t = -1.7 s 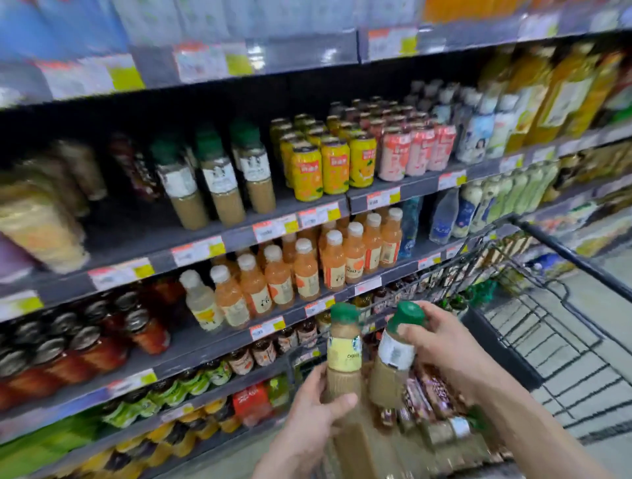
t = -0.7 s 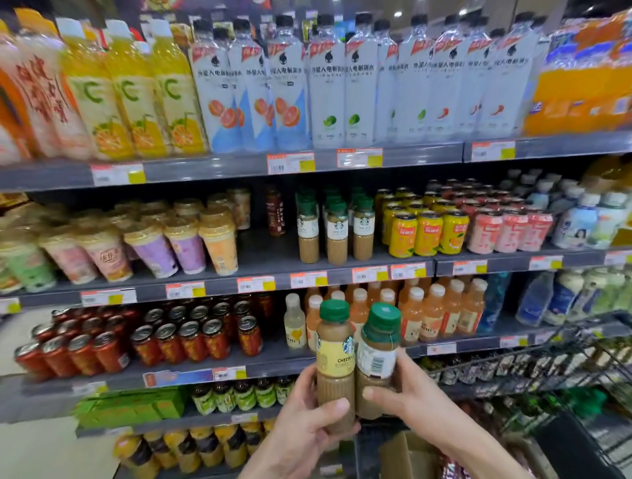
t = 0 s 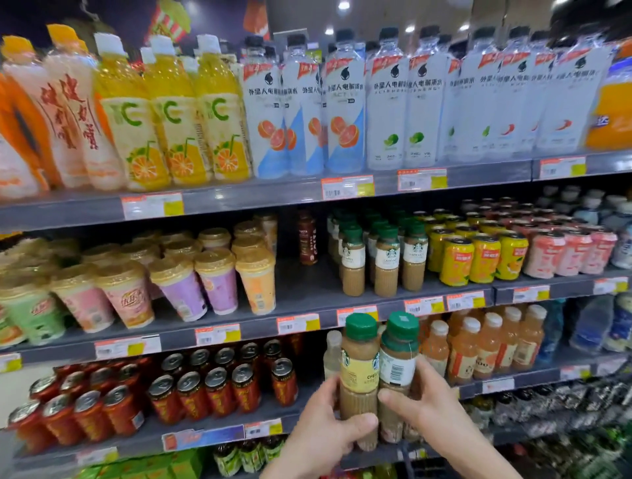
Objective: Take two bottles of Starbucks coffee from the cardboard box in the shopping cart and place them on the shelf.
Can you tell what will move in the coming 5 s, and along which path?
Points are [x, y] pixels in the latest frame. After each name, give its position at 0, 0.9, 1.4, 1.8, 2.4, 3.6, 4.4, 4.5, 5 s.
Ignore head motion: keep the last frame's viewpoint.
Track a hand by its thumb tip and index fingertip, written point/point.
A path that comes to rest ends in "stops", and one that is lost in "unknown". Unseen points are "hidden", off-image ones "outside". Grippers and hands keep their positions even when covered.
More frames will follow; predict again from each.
yellow-label Starbucks coffee bottle: [359, 378] [326, 265] [327, 264] [332, 262] [334, 258] [328, 238] stops
white-label Starbucks coffee bottle: [398, 375] [423, 284] [418, 283] [398, 289] [375, 289] [345, 279] [327, 261] [329, 260] [341, 261]
left hand: [379, 420]/[360, 375] [343, 290]/[329, 276] [339, 288]/[327, 273] [345, 288]/[330, 273] [345, 286]/[330, 270] [319, 275]/[323, 259] [337, 269]/[323, 253] [337, 273]/[325, 255] [352, 272]/[331, 258]
right hand: [376, 393]/[383, 362] [406, 295]/[419, 276] [402, 297]/[414, 278] [382, 306]/[394, 286] [361, 308]/[370, 286] [334, 295]/[342, 272] [350, 243]/[358, 217] [348, 244]/[356, 214] [356, 240]/[358, 222]

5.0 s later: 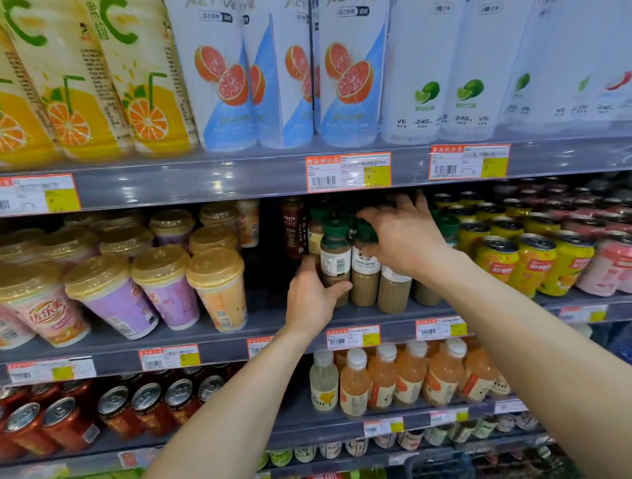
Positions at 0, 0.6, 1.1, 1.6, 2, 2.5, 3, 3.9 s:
yellow-label Starbucks coffee bottle: [316, 238] [316, 238] [315, 238] [320, 230] [326, 224] [327, 227] hidden hidden
left hand: [349, 282]/[323, 259] [348, 280]/[319, 259] [310, 257]/[307, 233] [328, 247]/[327, 230] [331, 252]/[325, 235] [310, 262]/[313, 242] [358, 271]/[336, 249] [355, 279]/[337, 254]
right hand: [357, 241]/[361, 215] [355, 245]/[357, 206] [352, 199]/[360, 192] [349, 215]/[347, 209] [350, 212]/[356, 208] [376, 197]/[382, 170] [393, 278]/[432, 247] [392, 289]/[410, 278]

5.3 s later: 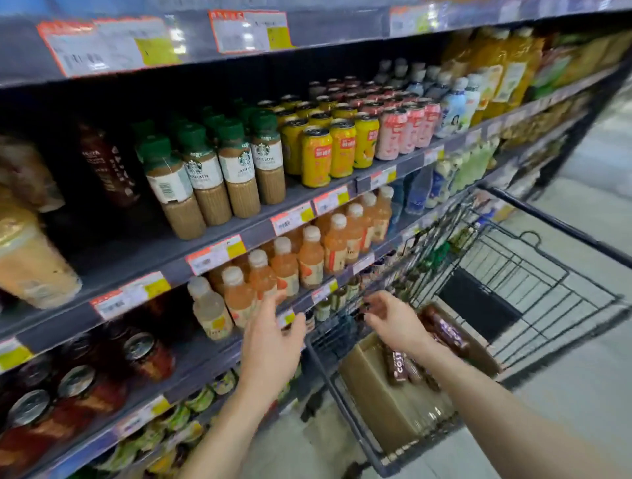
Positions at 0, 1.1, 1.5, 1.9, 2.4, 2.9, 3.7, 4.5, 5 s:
dark red Costa coffee bottle: [396, 363] [396, 363] [396, 363] [390, 358] [389, 370] [391, 359] [394, 365] [333, 328] [229, 364]
white-label Starbucks coffee bottle: hidden [452, 367] [452, 367] [450, 376] [450, 377] [459, 366] [448, 354] [404, 296] [324, 336]
left hand: [301, 310]/[289, 288] [421, 372]/[406, 359] [411, 368]/[407, 343] [411, 371]/[400, 362] [408, 362]/[394, 363] [415, 346]/[390, 346] [411, 354]/[396, 355] [367, 327]/[343, 316] [264, 394]/[229, 376]
right hand: [365, 314]/[366, 302] [452, 368]/[450, 371] [441, 367]/[446, 380] [437, 373]/[445, 383] [435, 376]/[443, 386] [443, 364]/[450, 372] [442, 361]/[443, 354] [401, 311]/[392, 290] [314, 350]/[311, 318]

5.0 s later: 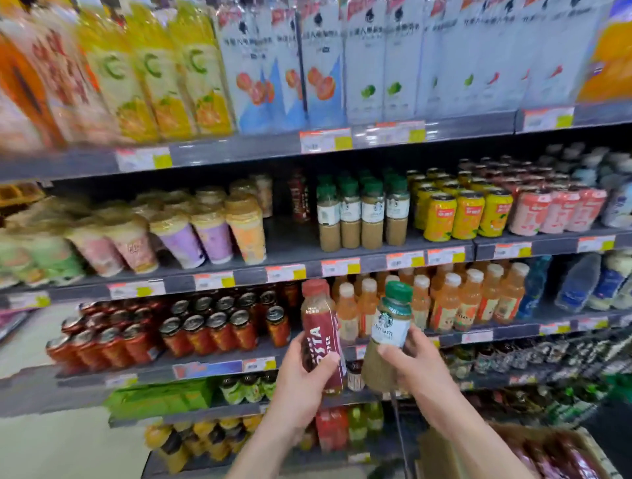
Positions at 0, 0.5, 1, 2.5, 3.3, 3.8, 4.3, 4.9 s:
dark red Costa coffee bottle: [322, 336] [278, 301] [292, 223] [297, 201] stops
white-label Starbucks coffee bottle: [388, 336] [342, 312] [342, 274] [325, 262] [319, 253] [327, 257] [325, 254] [342, 234]
left hand: [335, 354]/[319, 333] [290, 318]/[276, 299] [301, 238]/[287, 225] [308, 225]/[291, 217] [311, 219]/[293, 212] [313, 215]/[293, 208] [308, 217]/[287, 209] [342, 220]/[329, 206]
right hand: [378, 344]/[385, 323] [335, 321]/[343, 299] [338, 287]/[342, 267] [322, 278]/[322, 256] [315, 270]/[314, 248] [325, 279]/[322, 254] [322, 273]/[322, 251] [335, 247]/[340, 228]

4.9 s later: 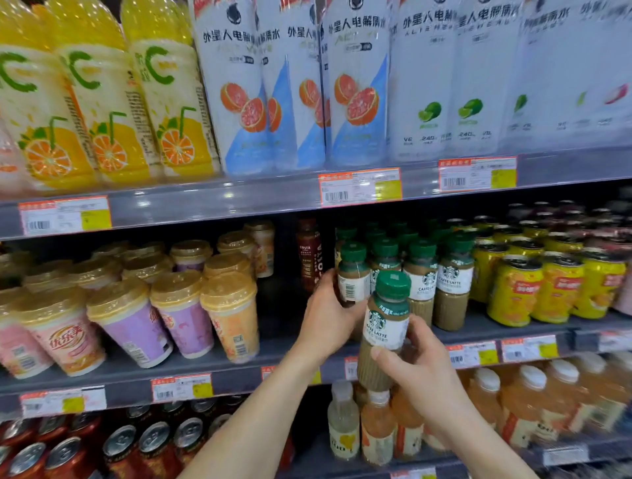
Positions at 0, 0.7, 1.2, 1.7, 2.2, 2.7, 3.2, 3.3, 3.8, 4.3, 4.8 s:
white-label Starbucks coffee bottle: [354, 284] [340, 270] stops
white-label Starbucks coffee bottle: [383, 331] [357, 301] [345, 290] [358, 293] stops
left hand: [376, 297]/[354, 273] [318, 286]/[315, 268] [346, 310]/[345, 276] [368, 308]/[347, 286] [371, 316]/[349, 289] [373, 322]/[348, 291] [354, 364]/[344, 336] [365, 404]/[361, 379] outside outside outside
right hand: [370, 349]/[378, 318] [348, 315]/[358, 285] [339, 325]/[353, 297] [359, 333]/[376, 310] [365, 332]/[378, 305] [361, 340]/[379, 307] [377, 380]/[395, 357] [388, 410]/[404, 388] outside outside outside

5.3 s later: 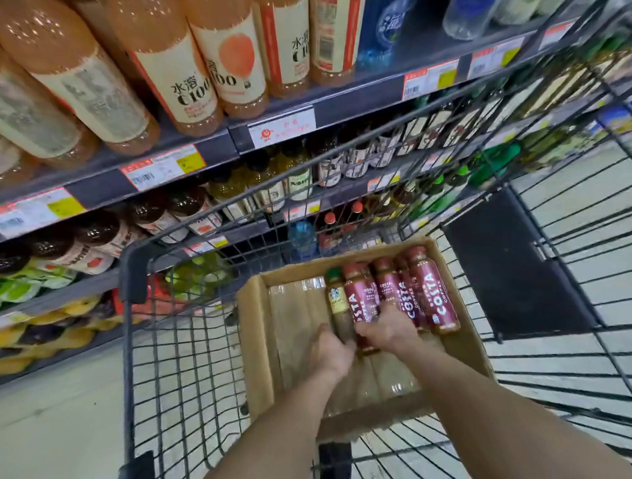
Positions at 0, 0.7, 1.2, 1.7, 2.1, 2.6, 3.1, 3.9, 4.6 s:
yellow-label Starbucks coffee bottle: [340, 306] [330, 313] [212, 288] hidden hidden hidden hidden hidden hidden
dark red Costa coffee bottle: [362, 304] [380, 313] [308, 293] outside hidden hidden hidden hidden hidden
left hand: [352, 338]/[335, 330] [353, 345]/[326, 327] [258, 357]/[199, 324] unknown
right hand: [354, 324]/[376, 317] [375, 338]/[387, 321] [278, 350]/[317, 298] unknown

